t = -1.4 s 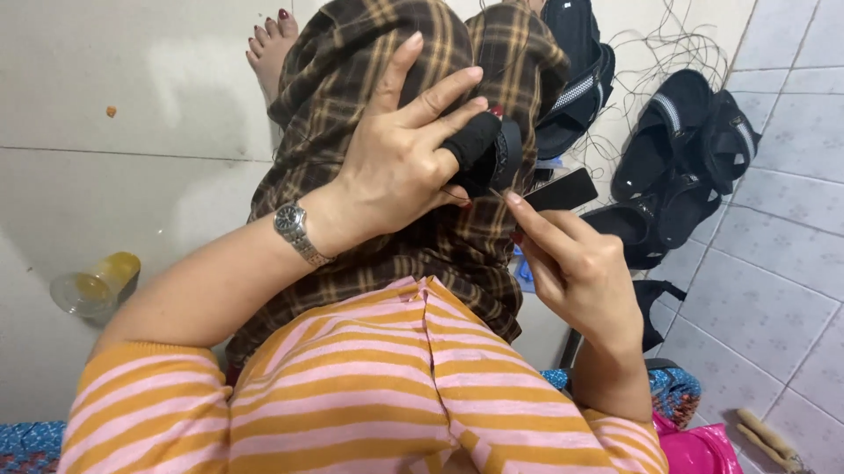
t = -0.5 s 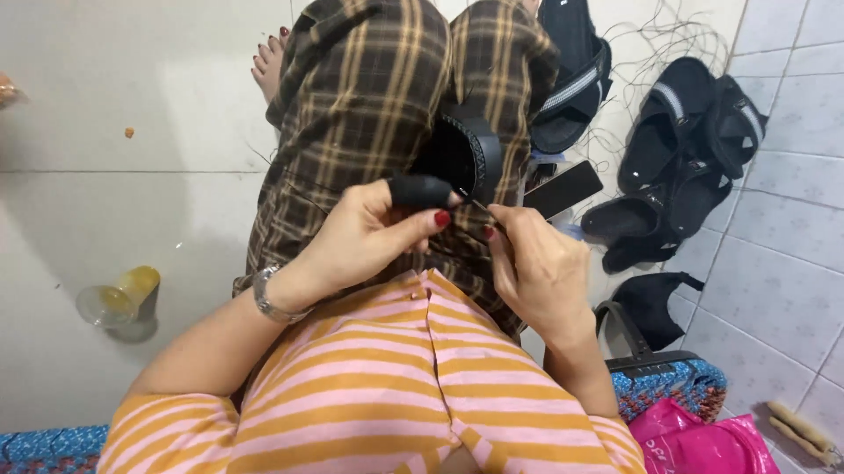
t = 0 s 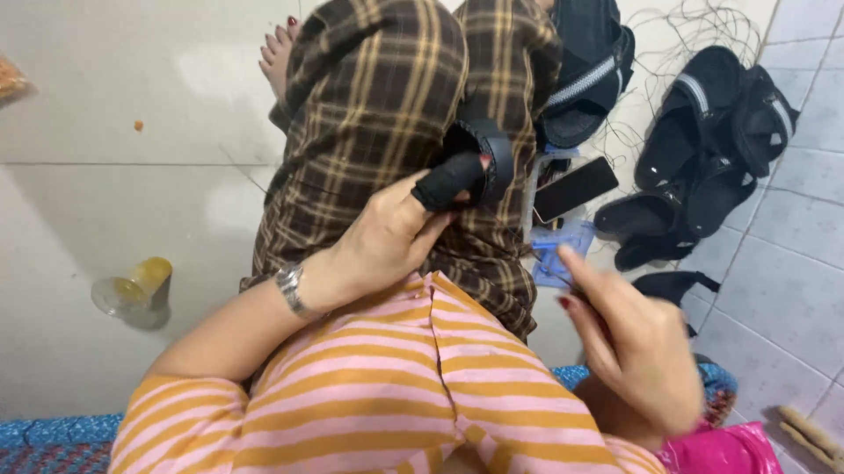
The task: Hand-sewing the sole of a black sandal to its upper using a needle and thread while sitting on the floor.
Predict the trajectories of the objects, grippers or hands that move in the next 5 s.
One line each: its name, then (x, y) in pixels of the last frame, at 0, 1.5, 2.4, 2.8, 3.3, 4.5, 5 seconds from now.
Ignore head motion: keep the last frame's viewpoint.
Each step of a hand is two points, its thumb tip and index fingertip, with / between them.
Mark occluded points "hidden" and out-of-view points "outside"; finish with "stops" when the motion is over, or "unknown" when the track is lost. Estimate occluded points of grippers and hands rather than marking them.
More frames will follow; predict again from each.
black sandal with stitched sole: (483, 161) (466, 158) (466, 168) (469, 154) (475, 158) (491, 166) (492, 167)
wooden-handled sewing awl: (580, 292) hidden (503, 276) (533, 218) (527, 241) (543, 230) (522, 221)
black sewing thread: (517, 242) (260, 133) (458, 227) (471, 197) hidden hidden hidden
left hand: (452, 213)/(468, 191) (75, 97)/(59, 106) (455, 204)/(422, 207) (451, 176)/(426, 189) (444, 199)/(401, 214) (460, 197)/(477, 137) (456, 196)/(463, 168)

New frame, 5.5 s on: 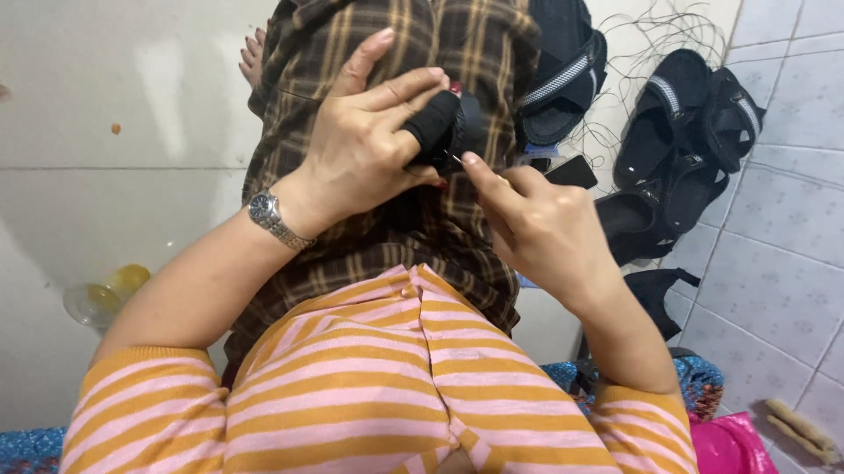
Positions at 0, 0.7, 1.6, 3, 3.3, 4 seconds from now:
black sandal with stitched sole: (459, 129) (459, 133) (451, 139) (460, 146) (460, 155) (445, 144)
wooden-handled sewing awl: (496, 179) (489, 186) (467, 198) (544, 234) (518, 235) (798, 280)
black sewing thread: hidden hidden (439, 185) (482, 218) (455, 211) (255, 91)
left hand: (427, 163)/(451, 104) (425, 160)/(451, 109) (425, 194)/(427, 181) (453, 189)/(447, 163) (423, 207)/(419, 187) (205, 81)/(181, 78)
right hand: (493, 200)/(469, 154) (490, 203)/(470, 166) (473, 205)/(467, 186) (511, 242)/(519, 246) (500, 235)/(488, 225) (754, 233)/(779, 214)

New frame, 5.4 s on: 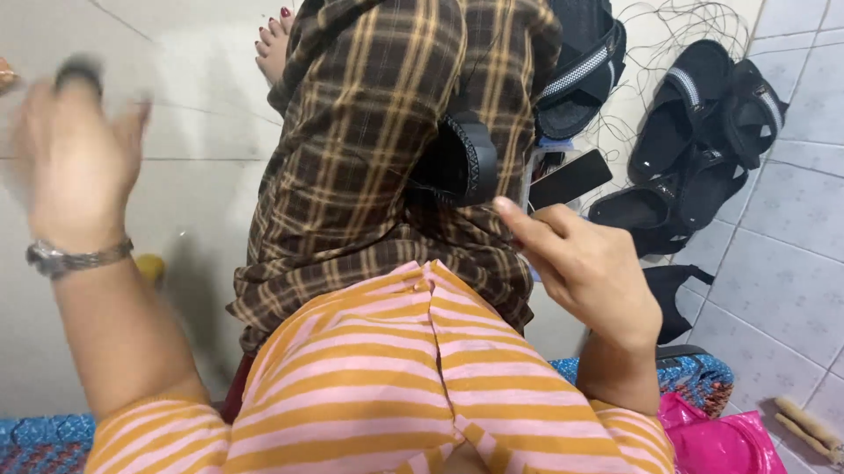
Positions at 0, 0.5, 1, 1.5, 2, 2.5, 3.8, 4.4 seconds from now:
black sandal with stitched sole: (463, 161) (474, 164) (478, 168) (475, 154) (463, 164) (463, 175) (454, 171) (467, 178)
wooden-handled sewing awl: (525, 226) (526, 219) (514, 218) (497, 202) (491, 217) (558, 300) (553, 257) (557, 276)
black sewing thread: (237, 113) hidden hidden hidden (446, 204) (498, 243) (435, 207) (478, 238)
left hand: (136, 88)/(112, 88) (449, 203)/(464, 136) (450, 194)/(462, 150) (452, 179)/(462, 147) (436, 261)/(451, 246) (447, 235)/(456, 211) (395, 196)/(399, 175) (438, 222)/(437, 189)
right hand: (525, 242)/(502, 201) (526, 235)/(492, 190) (524, 243)/(494, 200) (504, 227)/(480, 192) (498, 230)/(491, 212) (567, 297)/(525, 253) (516, 252)/(517, 253) (518, 289)/(522, 293)

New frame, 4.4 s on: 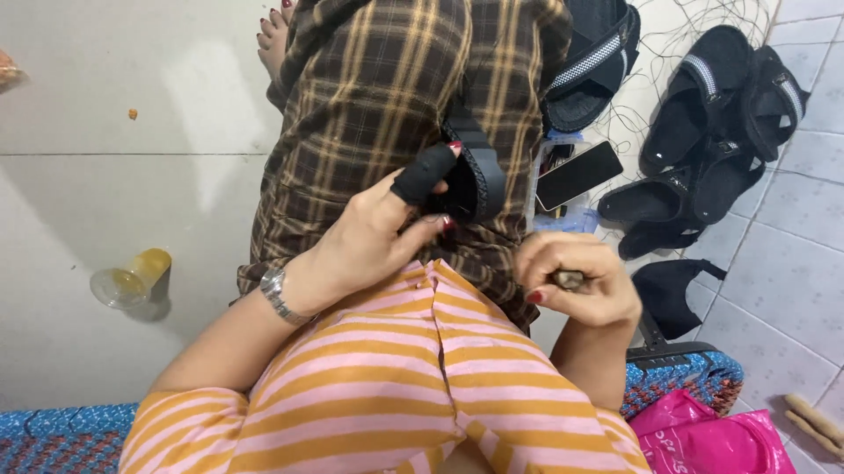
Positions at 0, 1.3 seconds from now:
wooden-handled sewing awl: (568, 279) (795, 270)
black sewing thread: (485, 240) (245, 166)
left hand: (443, 223)/(443, 190) (90, 107)/(52, 85)
right hand: (527, 293)/(531, 297) outside

